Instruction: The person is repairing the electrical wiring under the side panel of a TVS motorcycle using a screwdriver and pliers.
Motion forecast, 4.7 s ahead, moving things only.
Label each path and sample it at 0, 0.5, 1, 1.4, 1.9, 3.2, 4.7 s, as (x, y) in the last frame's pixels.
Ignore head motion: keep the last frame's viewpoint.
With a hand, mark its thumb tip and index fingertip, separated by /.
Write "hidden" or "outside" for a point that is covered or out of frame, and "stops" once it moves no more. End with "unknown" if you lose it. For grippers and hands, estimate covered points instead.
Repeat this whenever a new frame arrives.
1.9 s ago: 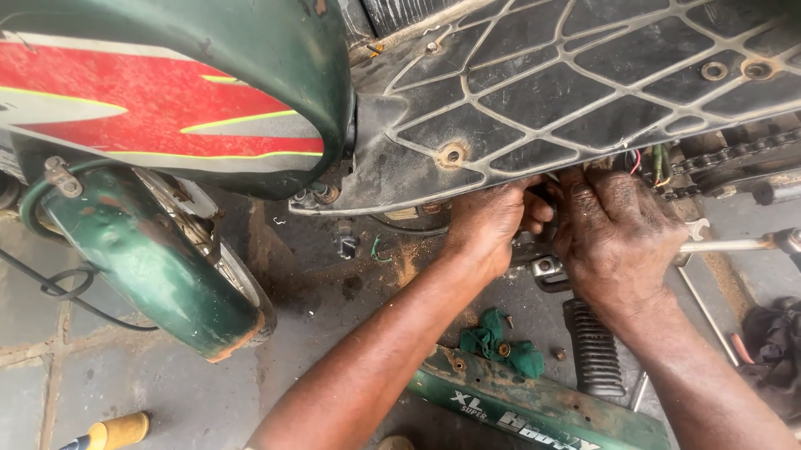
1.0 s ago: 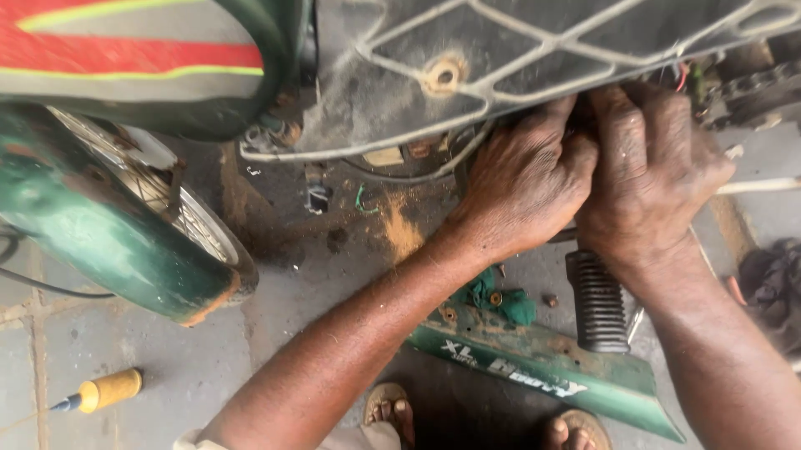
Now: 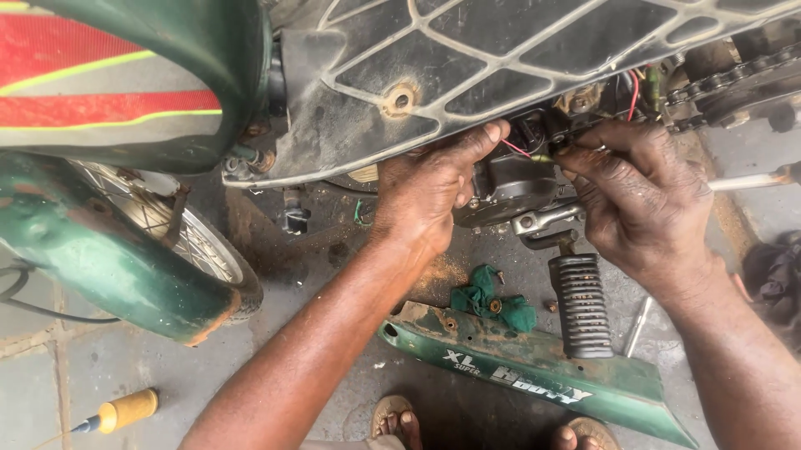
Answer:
bundle of red and yellow wires with connectors: (541, 156) (549, 131) (637, 80) (621, 82) (603, 83) (601, 80) (618, 87)
left hand: (494, 133)/(478, 127) (511, 146)/(504, 143) (501, 136)/(498, 110) (496, 151)/(487, 123) (551, 152)/(528, 95) (567, 150)/(562, 90) (616, 116)/(634, 103)
right hand: (585, 163)/(567, 154) (575, 150)/(582, 144) (559, 121)/(555, 96) (567, 145)/(559, 122) (673, 174)/(682, 156) (623, 124)/(615, 100) (632, 127)/(596, 103)

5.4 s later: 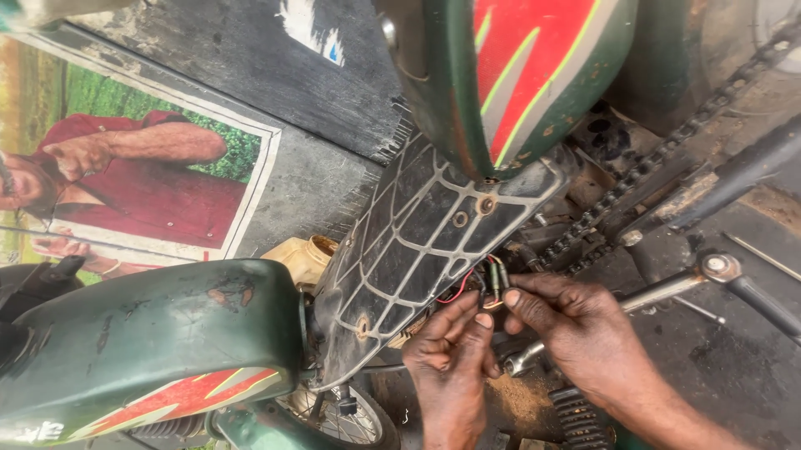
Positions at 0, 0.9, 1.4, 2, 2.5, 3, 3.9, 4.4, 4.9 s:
bundle of red and yellow wires with connectors: (487, 281) (489, 270) (470, 268) (456, 268) (472, 254) (456, 253) (479, 241) (470, 249) (461, 257)
left hand: (487, 319)/(479, 297) (488, 309)/(480, 292) (476, 290)/(467, 276) (450, 306)/(437, 288) (475, 347)/(468, 333) (498, 383)/(495, 368) (501, 404)/(502, 390) (503, 409)/(504, 392) (467, 343)/(447, 304)
right hand: (514, 304)/(498, 289) (514, 287)/(505, 255) (483, 252)/(470, 241) (482, 244)/(460, 229) (498, 219)/(472, 215) (462, 200)/(452, 190) (502, 189)/(512, 207) unknown

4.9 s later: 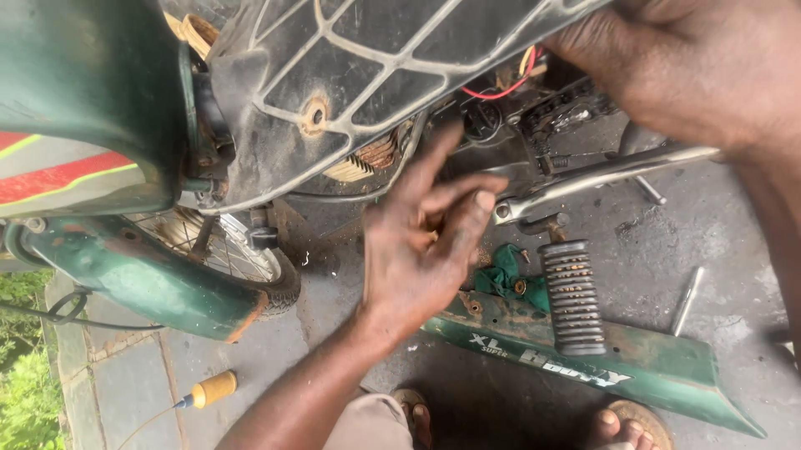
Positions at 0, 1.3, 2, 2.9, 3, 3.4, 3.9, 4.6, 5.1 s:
bundle of red and yellow wires with connectors: (524, 67) (554, 46) (612, 31) outside outside outside outside stops
green XL Heavy Duty side panel: (588, 364) (588, 364) (588, 364) (588, 364) (588, 364) (588, 364) (588, 364) (604, 336) (562, 356)
left hand: (487, 197)/(464, 140) (539, 106)/(552, 114) (575, 101)/(582, 111) (513, 331)/(532, 300) (518, 328)/(537, 294) (531, 324)/(551, 292) (544, 307)/(560, 278) (564, 316)/(587, 283) outside
right hand: (553, 30)/(541, 27) (590, 36)/(571, 23) (648, 41)/(633, 9) (676, 0)/outside outside (713, 7)/outside outside (744, 289)/(760, 288) outside

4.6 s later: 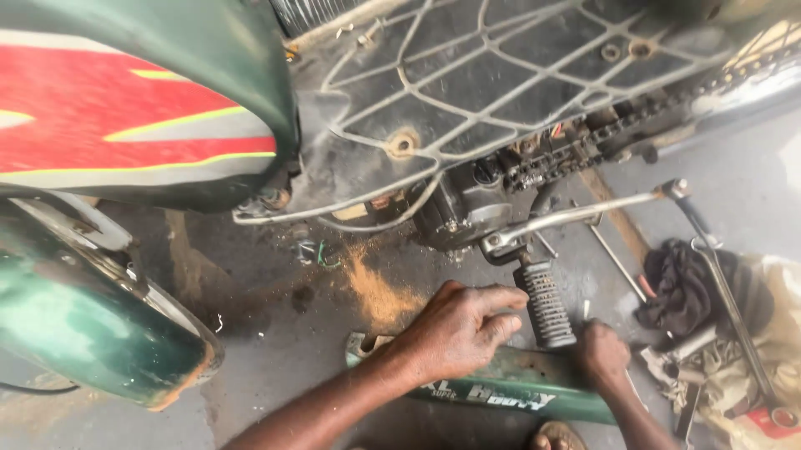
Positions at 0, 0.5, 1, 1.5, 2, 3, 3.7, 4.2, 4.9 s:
green-handled screwdriver: hidden hidden (603, 262) (572, 252) (564, 256) (553, 249) (536, 235) (537, 236) (526, 241)
left hand: (512, 323)/(520, 303) (661, 321)/(654, 299) (555, 162)/(577, 161) (545, 165)/(563, 156) (550, 167)/(569, 156) (550, 161)/(569, 163) (547, 155)/(559, 151) (548, 151)/(566, 149) (555, 155)/(567, 146)
right hand: (584, 331)/(592, 330) (672, 317)/(676, 315) (601, 332)/(625, 276) (572, 304)/(590, 261) (558, 298)/(583, 263) (538, 301)/(567, 262) (498, 293)/(521, 242) (493, 287)/(523, 241) (475, 277)/(510, 236)

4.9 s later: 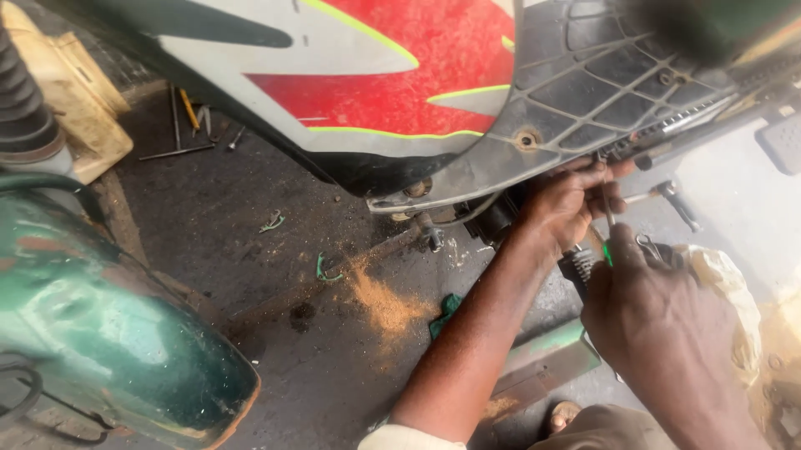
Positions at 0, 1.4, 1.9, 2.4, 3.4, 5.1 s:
green-handled screwdriver: (608, 233) (618, 241) (620, 292) (562, 293) hidden (383, 325)
left hand: (607, 161)/(617, 154) (612, 173)/(618, 159) (608, 245)/(613, 239) (491, 302)/(505, 304) outside (202, 424)/(198, 414)
right hand: (606, 262)/(623, 225) (619, 283)/(636, 242) (626, 351)/(629, 296) (588, 330)/(573, 301) (198, 237)/(198, 224) (414, 324)/(402, 327)

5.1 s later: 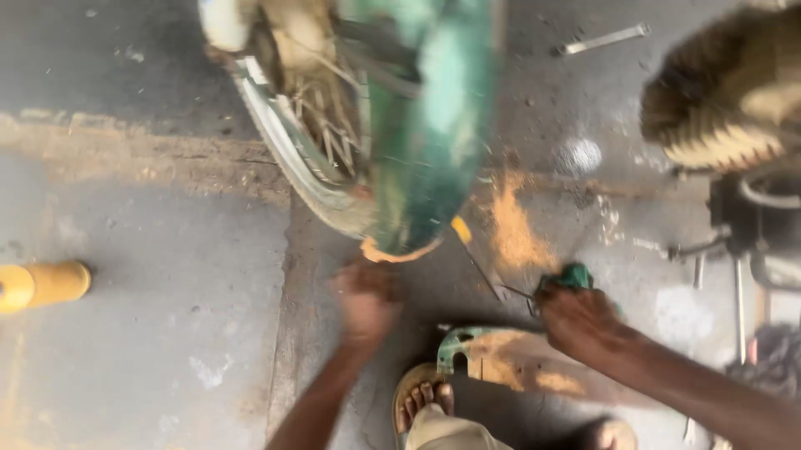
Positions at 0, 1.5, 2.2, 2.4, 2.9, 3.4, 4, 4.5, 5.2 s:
green-handled screwdriver: (557, 285) (738, 380) stops
thin metal blade with yellow end: (477, 260) outside outside outside outside outside outside outside outside
left hand: (331, 260)/(338, 251) outside outside outside outside outside outside outside outside
right hand: (578, 301)/(554, 293) outside outside outside outside/(792, 307) outside/(786, 304) outside outside outside/(787, 323)

